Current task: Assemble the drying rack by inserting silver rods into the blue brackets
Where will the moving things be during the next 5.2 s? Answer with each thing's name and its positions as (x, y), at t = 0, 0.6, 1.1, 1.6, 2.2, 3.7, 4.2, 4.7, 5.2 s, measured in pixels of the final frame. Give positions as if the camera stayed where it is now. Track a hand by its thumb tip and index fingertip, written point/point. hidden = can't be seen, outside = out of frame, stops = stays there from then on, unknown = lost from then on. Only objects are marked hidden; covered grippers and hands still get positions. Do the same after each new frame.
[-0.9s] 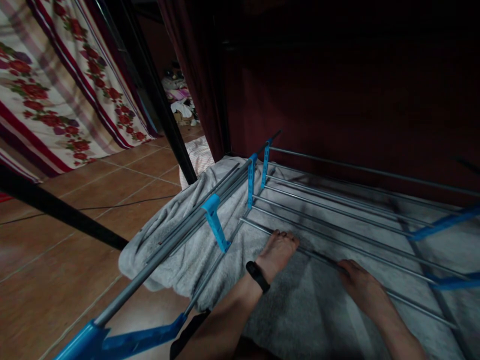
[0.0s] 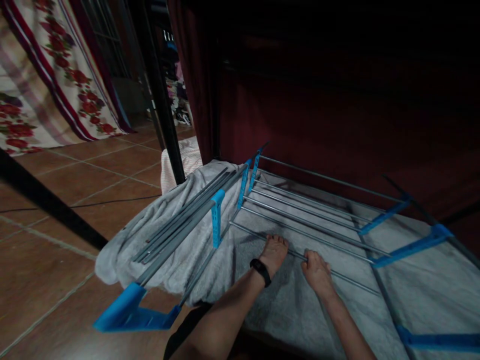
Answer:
silver metal rod: (295, 254) (296, 255) (297, 254) (298, 248) (289, 233) (306, 236) (312, 238) (318, 237) (312, 241)
left hand: (283, 248)/(284, 246) (282, 251)/(283, 248) (282, 250)/(285, 247) (276, 241)/(282, 241) (266, 228)/(274, 227) (257, 216)/(258, 213) (264, 219)/(268, 219) (254, 212)/(251, 203) (250, 214)/(244, 210)
right hand: (307, 262)/(304, 258) (307, 260)/(304, 257) (307, 261)/(303, 257) (328, 264)/(323, 262) (364, 263)/(369, 259) (390, 268)/(396, 266) (362, 257)/(365, 254) (369, 261)/(371, 259) (355, 260)/(358, 256)

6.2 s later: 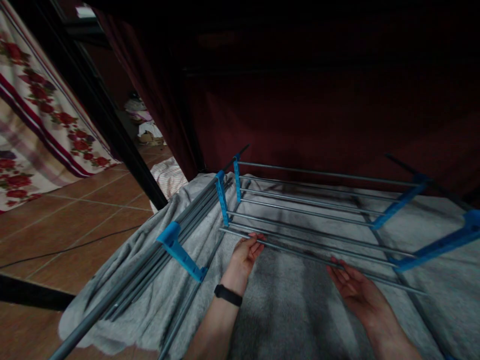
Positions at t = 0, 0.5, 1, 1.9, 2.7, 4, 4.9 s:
silver metal rod: (304, 254) (308, 255) (308, 254) (302, 255) (316, 263) (318, 263) (304, 249)
left hand: (257, 238)/(254, 236) (268, 241)/(266, 240) (279, 237)/(282, 249) (279, 254)/(289, 251) (287, 262)/(296, 258) (287, 261)/(295, 258) (284, 250)/(287, 247)
right hand: (341, 269)/(343, 263) (335, 263)/(336, 260) (336, 262)/(340, 261) (336, 261)/(338, 260) (347, 267)/(354, 267) (343, 264)/(352, 266) (370, 256)/(373, 255)

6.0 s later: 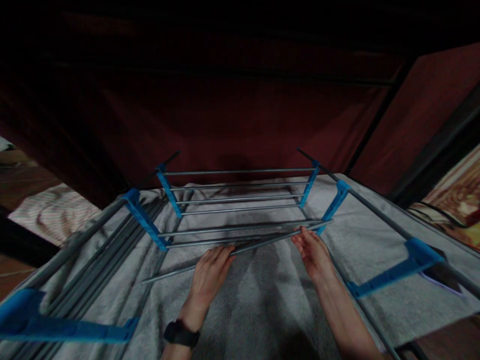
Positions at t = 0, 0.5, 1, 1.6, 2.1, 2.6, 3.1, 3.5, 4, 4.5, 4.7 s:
silver metal rod: (251, 247) (246, 246) (253, 243) (261, 242) (259, 242) (256, 243) (256, 243) (256, 243) (256, 242) (249, 238) (251, 238)
left hand: (233, 257)/(234, 249) (230, 254)/(233, 248) (209, 251)/(219, 245) (182, 252)/(186, 241) (173, 250)/(163, 239) (168, 253)/(151, 246) (171, 249)/(155, 254) (173, 248)/(155, 256) (174, 247)/(155, 254) (176, 243)/(168, 250) (187, 242)/(182, 246)
right hand: (301, 229)/(305, 233) (303, 227)/(304, 234) (310, 237)/(311, 233) (316, 238)/(316, 236) (313, 239)/(313, 235) (310, 241)/(310, 234) (310, 239)/(310, 236) (310, 238)/(311, 236) (309, 235)/(309, 236) (304, 231)/(304, 228) (301, 232)/(303, 229)

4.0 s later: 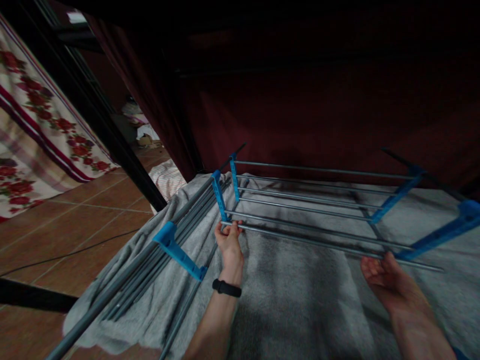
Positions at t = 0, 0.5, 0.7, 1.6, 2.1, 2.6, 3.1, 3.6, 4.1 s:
silver metal rod: (312, 242) (305, 235) (308, 236) (283, 238) (241, 212) (302, 200) (300, 236) (285, 239) (299, 246)
left hand: (236, 222)/(223, 223) (239, 220)/(232, 223) (249, 221)/(243, 223) (302, 245)/(302, 242) (278, 228)/(278, 214) (275, 229)/(278, 211) (283, 240)/(292, 233) (275, 242)/(283, 237) (266, 242)/(275, 239)
right hand: (383, 257)/(385, 257) (378, 250)/(380, 246) (374, 248)/(378, 247) (326, 254)/(326, 250) (322, 258)/(316, 257) (330, 258)/(326, 253) (339, 253)/(334, 248) (361, 249)/(358, 243) (377, 260)/(378, 254)

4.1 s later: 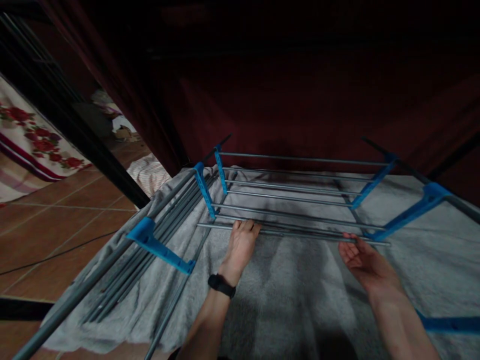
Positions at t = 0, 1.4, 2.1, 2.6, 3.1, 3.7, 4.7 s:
silver metal rod: (285, 234) (299, 243) (300, 241) (300, 242) (299, 241) (299, 239) (305, 242)
left hand: (253, 232)/(262, 229) (251, 242)/(260, 241) (247, 242)/(259, 238) (250, 242)/(258, 239) (250, 242)/(259, 239) (241, 238)/(250, 237) (253, 241)/(257, 237)
right hand: (355, 242)/(355, 237) (373, 259)/(372, 243) (371, 250)/(375, 242) unknown

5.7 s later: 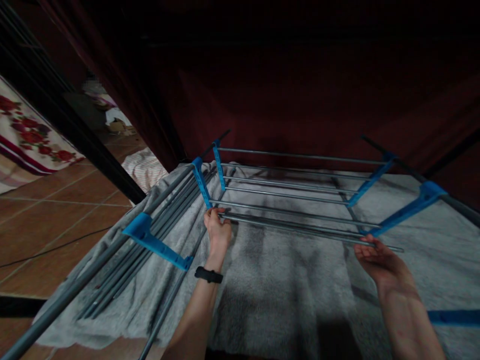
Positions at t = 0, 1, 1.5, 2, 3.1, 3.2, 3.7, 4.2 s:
left hand: (225, 221)/(224, 212) (218, 212)/(208, 211) stops
right hand: (370, 247)/(374, 239) (362, 240)/(364, 234) (364, 241)/(367, 236) stops

